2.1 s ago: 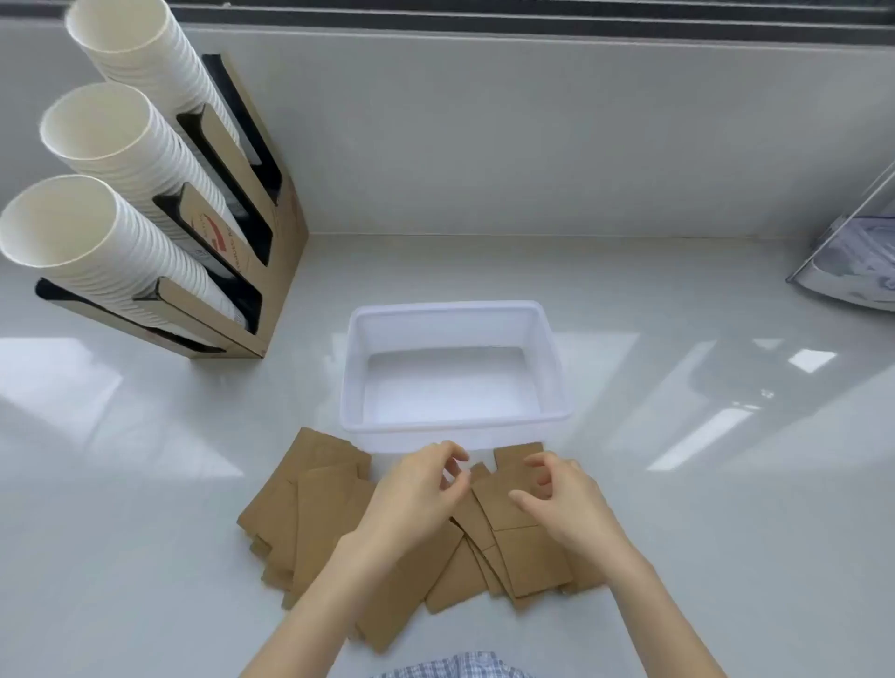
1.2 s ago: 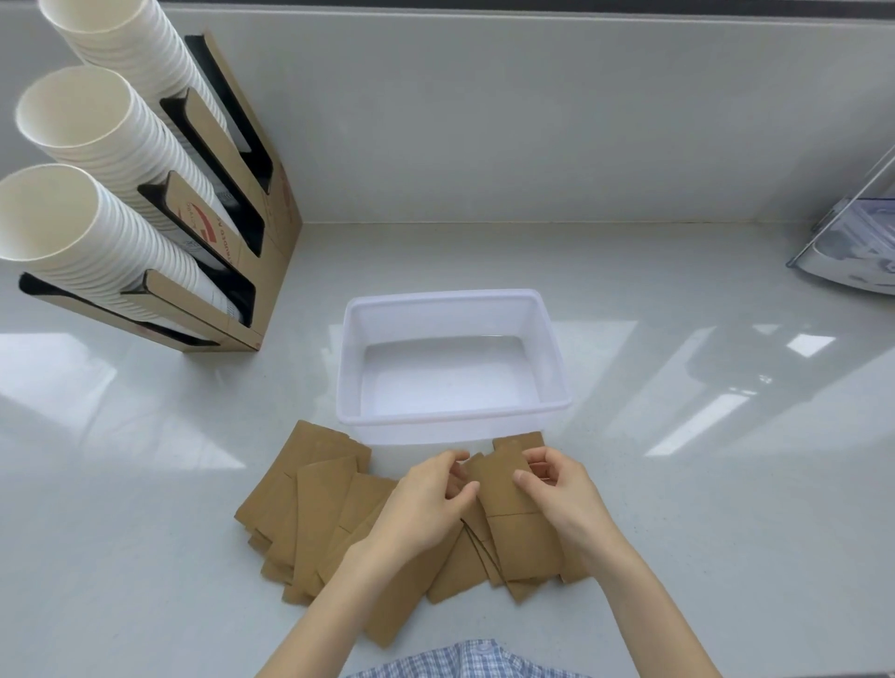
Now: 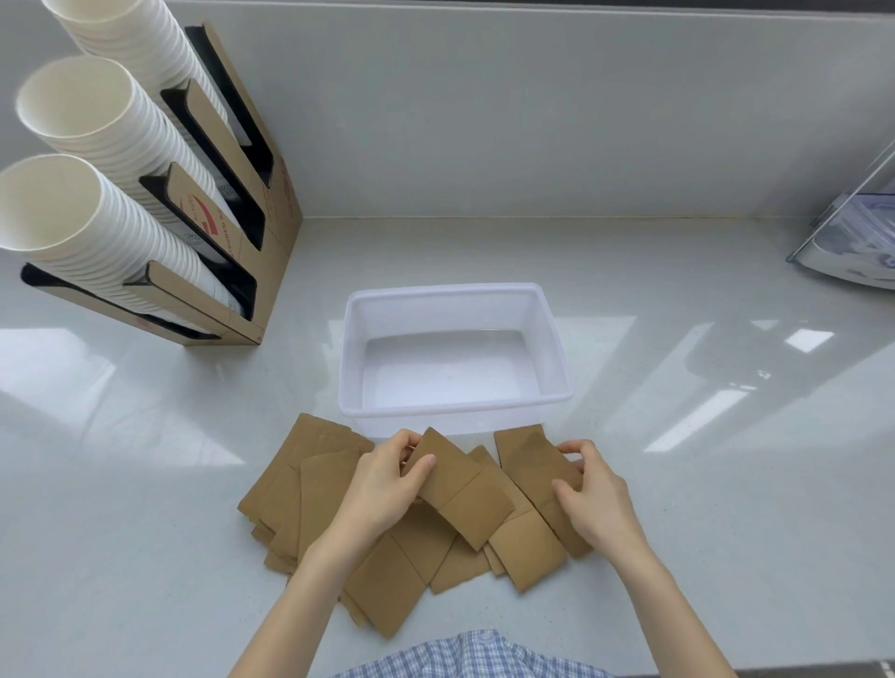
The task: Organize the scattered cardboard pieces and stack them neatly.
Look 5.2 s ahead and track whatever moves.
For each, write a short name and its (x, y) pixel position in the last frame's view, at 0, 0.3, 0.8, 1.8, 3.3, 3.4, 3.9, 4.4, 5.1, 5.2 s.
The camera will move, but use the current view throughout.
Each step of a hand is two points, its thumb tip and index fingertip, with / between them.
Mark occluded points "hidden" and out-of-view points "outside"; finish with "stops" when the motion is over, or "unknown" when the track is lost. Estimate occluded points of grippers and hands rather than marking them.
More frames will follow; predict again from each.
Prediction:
stack of brown cardboard sleeves: hidden hidden (460, 484) (414, 485) (402, 491) (402, 491) (400, 492) (422, 500) (406, 493) (405, 493)
brown cardboard sleeve: (554, 493) (540, 472) (467, 487) (413, 484) hidden hidden hidden hidden hidden hidden
brown cardboard sleeve: (515, 528) (515, 528) (515, 528) (518, 510) (400, 486) (400, 485) (398, 487) hidden hidden hidden
brown cardboard sleeve: hidden hidden hidden (493, 522) (493, 507) (493, 506) (513, 483) (431, 497) (409, 487) (407, 487)
brown cardboard sleeve: (519, 442) (519, 442) (519, 442) (519, 442) (519, 442) (519, 442) (519, 442) (519, 442) (527, 477) (525, 477)
left hand: (430, 449)/(434, 448) (425, 449)/(434, 450) (436, 461)/(443, 454) (378, 458)/(381, 449) (371, 457)/(372, 450) (370, 458)/(371, 451) (364, 460)/(369, 454) (383, 459)/(395, 465) (381, 466)/(376, 450) (380, 466)/(373, 450)
right hand: (559, 476)/(557, 444) (551, 437)/(531, 418) (467, 463)/(464, 438) (518, 488)/(527, 466) (481, 517)/(513, 468) (487, 515)/(515, 472) (525, 463)/(519, 451) (443, 475)/(443, 464) (500, 493)/(558, 446) (495, 495)/(555, 442)

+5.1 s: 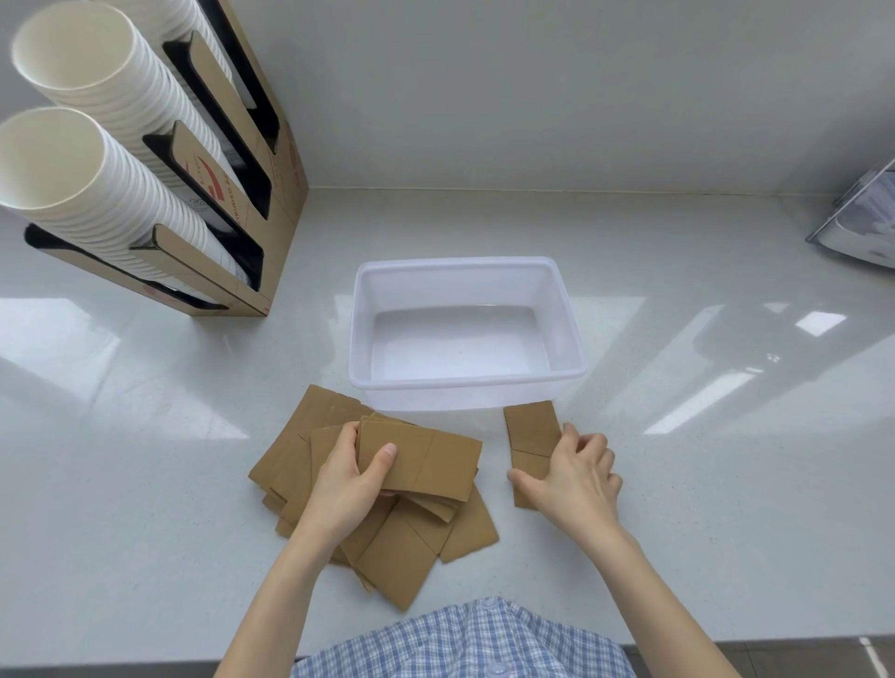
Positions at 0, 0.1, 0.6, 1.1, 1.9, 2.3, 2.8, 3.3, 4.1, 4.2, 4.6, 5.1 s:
stack of brown cardboard sleeves: (417, 464) (415, 464) (415, 464) (412, 467) (356, 451) (325, 452) (325, 450) (365, 453) (421, 480) (421, 478) (428, 474) (468, 488)
brown cardboard sleeve: (537, 452) (536, 451) (515, 459) (434, 454) (355, 444) (323, 445) (321, 444) hidden hidden hidden hidden hidden
brown cardboard sleeve: (407, 545) (407, 545) (407, 545) (407, 545) (407, 545) (408, 540) (417, 520) (433, 447) (423, 473) hidden hidden hidden
left hand: (392, 437)/(386, 422) (391, 437)/(384, 421) (390, 436)/(381, 421) (375, 430)/(391, 437) (323, 432)/(318, 419) (290, 437)/(287, 426) (289, 435)/(286, 424) (342, 430)/(341, 410) (401, 460)/(403, 434) (400, 459)/(399, 433) (398, 441)/(391, 418) (328, 441)/(315, 410)
right hand: (509, 467)/(568, 422) (503, 469)/(565, 418) (494, 476)/(532, 416) (455, 480)/(423, 414) (454, 475)/(464, 416) (415, 508)/(435, 462) (435, 476)/(445, 455) (412, 409)/(410, 399) (393, 432)/(382, 406) (399, 452)/(390, 412) (416, 450)/(415, 419) (468, 458)/(466, 458)

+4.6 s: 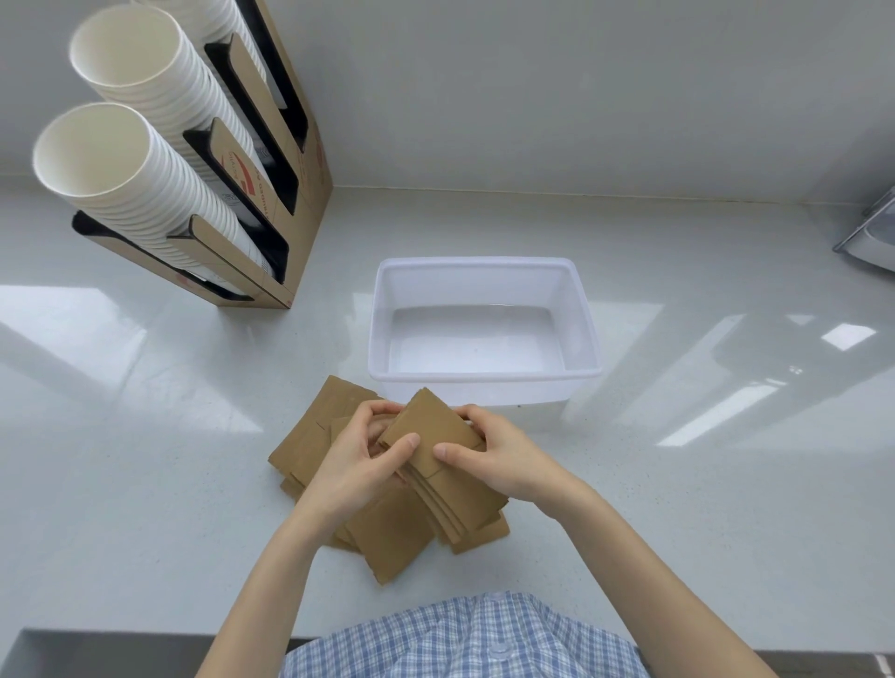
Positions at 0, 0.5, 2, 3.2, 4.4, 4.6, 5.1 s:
stack of brown cardboard sleeves: (442, 466) (481, 483) (390, 487) (381, 494) (381, 497) (386, 497) (401, 489)
pile of brown cardboard sleeves: (334, 457) (334, 457) (349, 527) hidden hidden hidden hidden
brown cardboard sleeve: (481, 530) (481, 530) (481, 530) (449, 495) (365, 531) hidden hidden
left hand: (414, 432)/(408, 409) (346, 429)/(335, 399) (381, 451)/(345, 438) (380, 479)/(354, 446) (374, 481)/(358, 457) (375, 478)/(356, 458) (403, 470)/(393, 447)
right hand: (431, 441)/(431, 412) (481, 453)/(480, 453) (401, 455)/(416, 437) (476, 442)/(478, 428) (389, 486)/(411, 455) (382, 510)/(408, 468) (392, 494)/(412, 433)

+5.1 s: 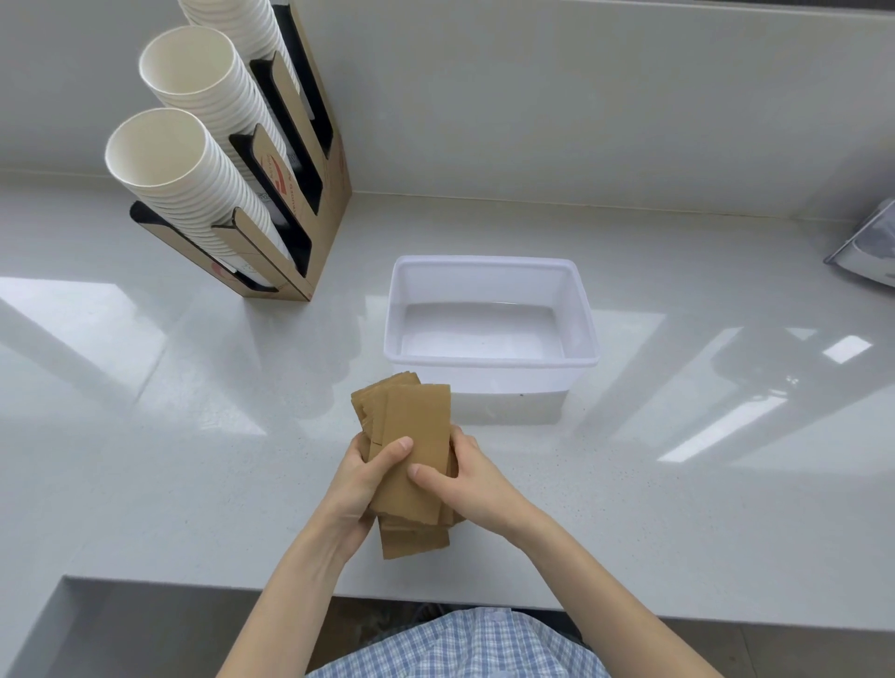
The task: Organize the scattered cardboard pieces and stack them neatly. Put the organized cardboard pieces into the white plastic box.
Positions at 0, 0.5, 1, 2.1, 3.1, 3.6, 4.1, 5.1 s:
stack of brown cardboard sleeves: (413, 460) (395, 432) (433, 429) (471, 419) (475, 430) stops
left hand: (415, 440)/(404, 425) (390, 417)/(391, 402) (411, 432)/(411, 402) (436, 464)/(439, 409) (454, 474)/(428, 381) (461, 477)/(413, 368) (467, 477)/(419, 375) (443, 466)/(429, 405)
right hand: (405, 461)/(423, 412) (412, 462)/(440, 421) (464, 455)/(481, 414) (506, 449)/(524, 356) (498, 418)/(524, 382) (513, 415)/(501, 401) (512, 417)/(518, 384) (489, 468)/(513, 393)

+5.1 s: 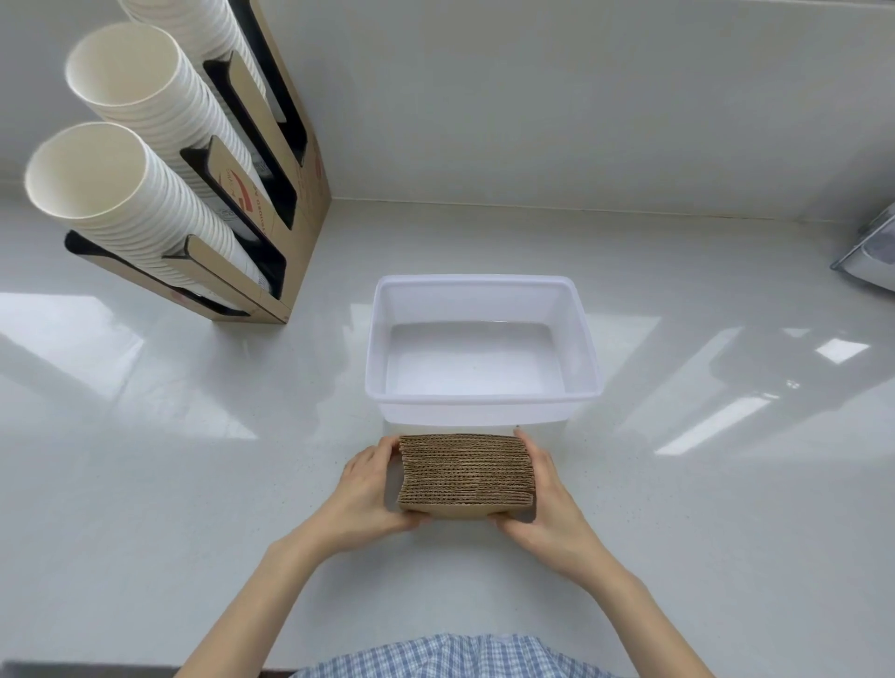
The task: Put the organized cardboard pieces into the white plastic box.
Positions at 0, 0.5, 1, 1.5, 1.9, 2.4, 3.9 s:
stack of brown cardboard sleeves: (466, 474) (470, 456) (454, 446) (471, 477) (469, 436) (466, 315) (404, 351)
left hand: (433, 517)/(417, 442) (433, 472)/(428, 420) (424, 446)/(428, 407) (442, 459)/(448, 403) (428, 383)/(444, 366) (361, 298)/(369, 288) (377, 326)/(374, 317)
right hand: (484, 514)/(509, 427) (493, 485)/(516, 406) (478, 454)/(497, 392) (460, 467)/(450, 410) (466, 421)/(453, 393) (463, 299)/(453, 313) (410, 323)/(418, 342)

